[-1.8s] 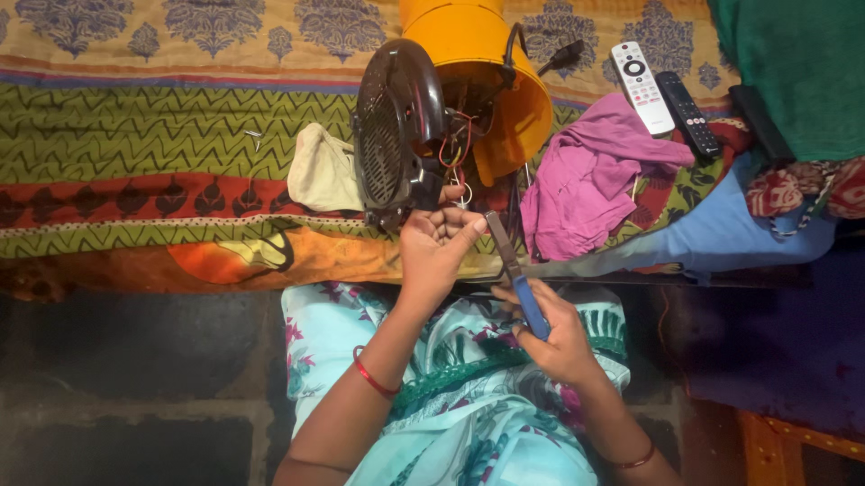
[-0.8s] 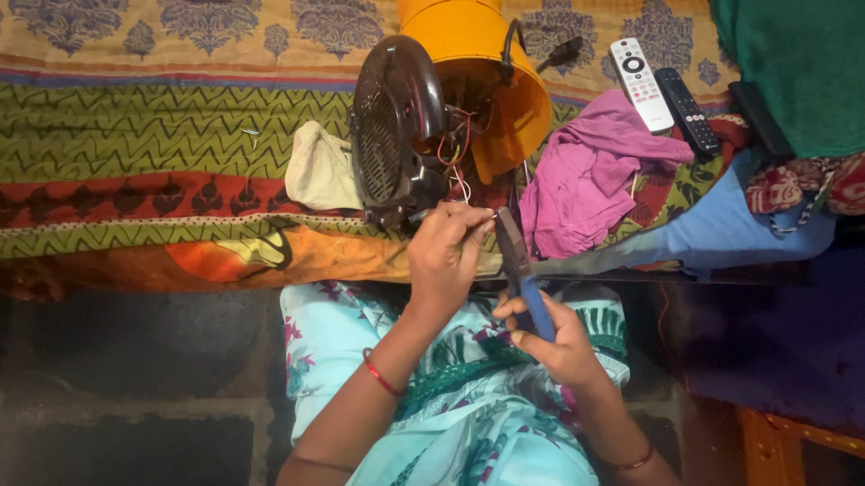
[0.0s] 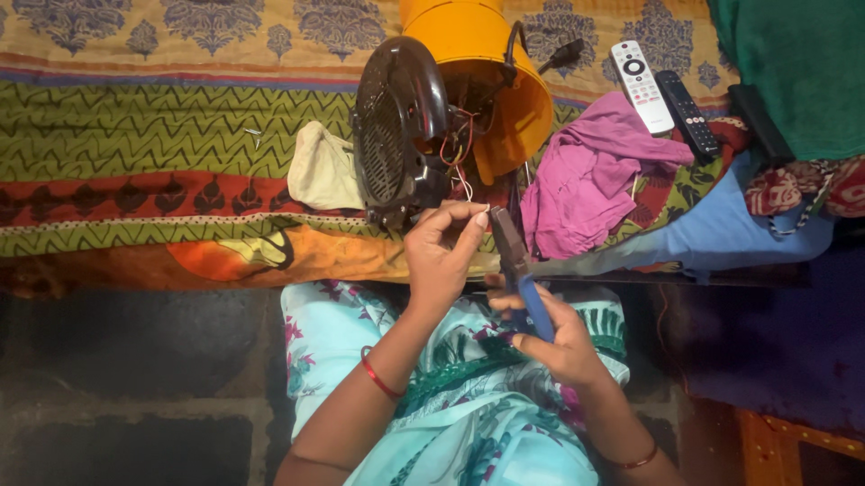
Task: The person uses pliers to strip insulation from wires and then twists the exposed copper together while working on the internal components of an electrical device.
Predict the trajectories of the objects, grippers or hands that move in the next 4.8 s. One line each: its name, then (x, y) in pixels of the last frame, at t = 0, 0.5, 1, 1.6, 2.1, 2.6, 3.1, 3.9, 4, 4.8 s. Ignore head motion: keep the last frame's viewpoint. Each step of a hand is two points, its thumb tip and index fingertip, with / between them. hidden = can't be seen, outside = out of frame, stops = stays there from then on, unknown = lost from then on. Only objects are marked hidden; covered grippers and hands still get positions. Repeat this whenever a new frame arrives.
right hand: (516, 344)/(497, 305) (519, 329)/(499, 300) (532, 327)/(513, 314) (525, 332)/(500, 303) (521, 334)/(496, 296) (516, 334)/(495, 301) (523, 325)/(503, 309) (516, 339)/(497, 312) (517, 336)/(499, 310) (516, 335)/(507, 324)

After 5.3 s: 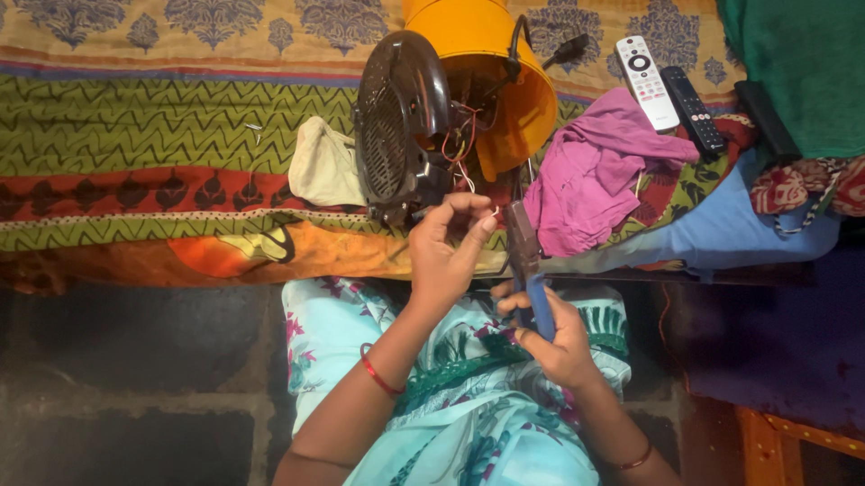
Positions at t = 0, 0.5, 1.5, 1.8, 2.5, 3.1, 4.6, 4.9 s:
left hand: (490, 221)/(484, 206) (487, 217)/(486, 208) (478, 219)/(481, 210) (483, 220)/(487, 211) (481, 220)/(487, 212) (486, 226)/(470, 185) (485, 219)/(479, 217) (481, 219)/(479, 216)
right hand: (521, 333)/(507, 308) (514, 333)/(496, 295) (514, 332)/(496, 295) (513, 333)/(495, 295) (513, 334)/(497, 292) (518, 328)/(499, 300) (510, 327)/(501, 304) (515, 342)/(502, 322)

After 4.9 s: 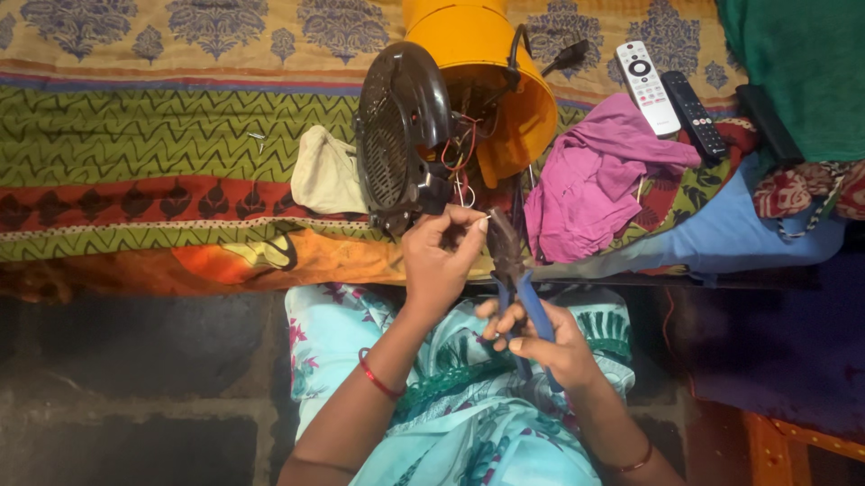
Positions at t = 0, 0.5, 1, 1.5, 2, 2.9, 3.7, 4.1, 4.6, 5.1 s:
right hand: (516, 346)/(503, 326) (514, 350)/(494, 318) (508, 337)/(492, 312) (520, 327)/(504, 316) (536, 326)/(527, 315) (518, 340)/(502, 315) (530, 328)/(519, 315) (534, 323)/(529, 313) (529, 335)/(515, 322) (520, 344)/(501, 314)

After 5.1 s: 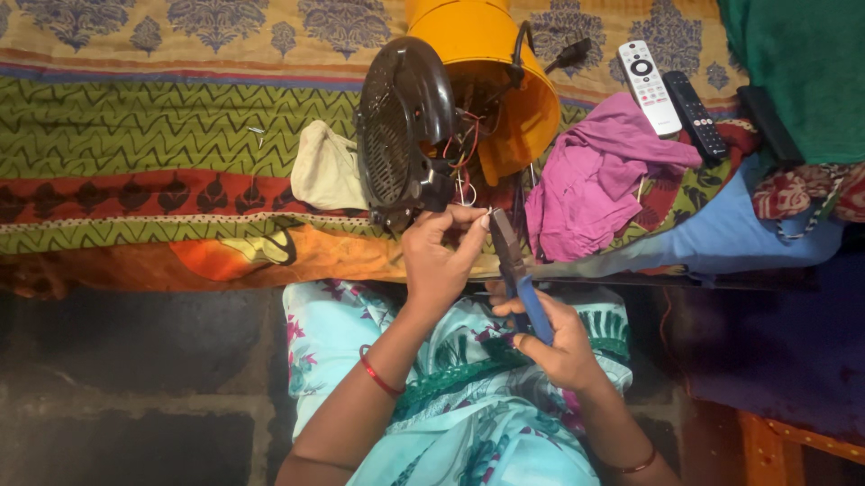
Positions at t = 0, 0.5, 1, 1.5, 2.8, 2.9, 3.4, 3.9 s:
right hand: (520, 341)/(501, 311) (529, 324)/(516, 307) (520, 338)/(526, 334) (524, 353)/(531, 339) (521, 328)/(517, 319) (520, 324)/(514, 314) (521, 321)/(514, 310) (515, 331)/(507, 315)

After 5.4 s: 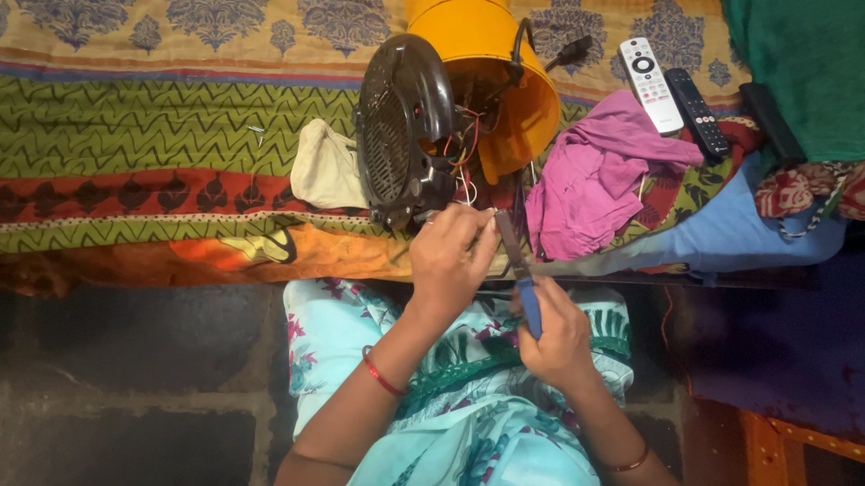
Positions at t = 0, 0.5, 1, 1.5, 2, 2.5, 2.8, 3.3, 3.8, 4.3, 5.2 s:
left hand: (493, 225)/(489, 218) (488, 219)/(483, 220) (485, 216)/(482, 221) (484, 213)/(481, 220) (475, 206)/(481, 212) (490, 216)/(489, 215) stops
right hand: (527, 323)/(519, 296) (516, 340)/(519, 333) (518, 340)/(518, 333) (515, 338)/(517, 331) (506, 339)/(511, 334) (516, 337)/(509, 317) (516, 339)/(500, 313) (522, 329)/(506, 312) (523, 339)/(517, 331) (516, 343)/(518, 338) (518, 342)/(502, 309)

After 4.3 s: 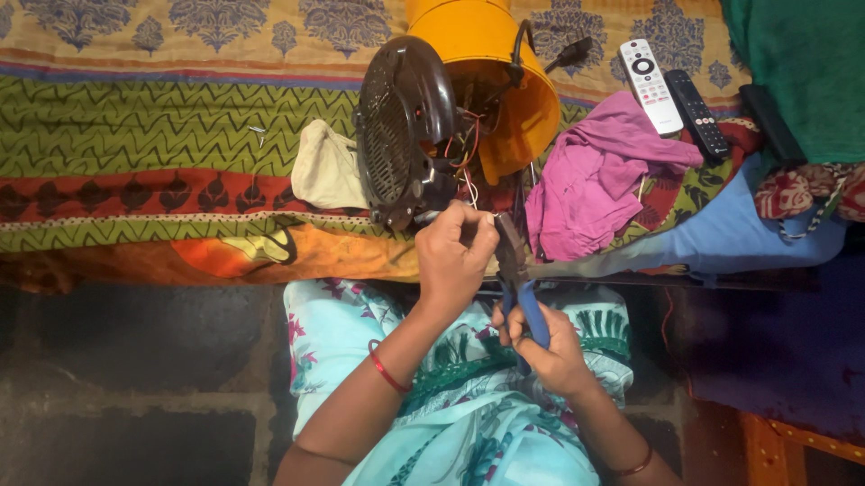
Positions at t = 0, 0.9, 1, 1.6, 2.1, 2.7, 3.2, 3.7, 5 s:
right hand: (518, 343)/(519, 337) (519, 341)/(504, 308) (520, 340)/(503, 308) (517, 336)/(504, 313) (521, 330)/(516, 324) (513, 336)/(499, 307) (513, 329)/(500, 308) (514, 324)/(507, 314) (517, 335)/(506, 305)

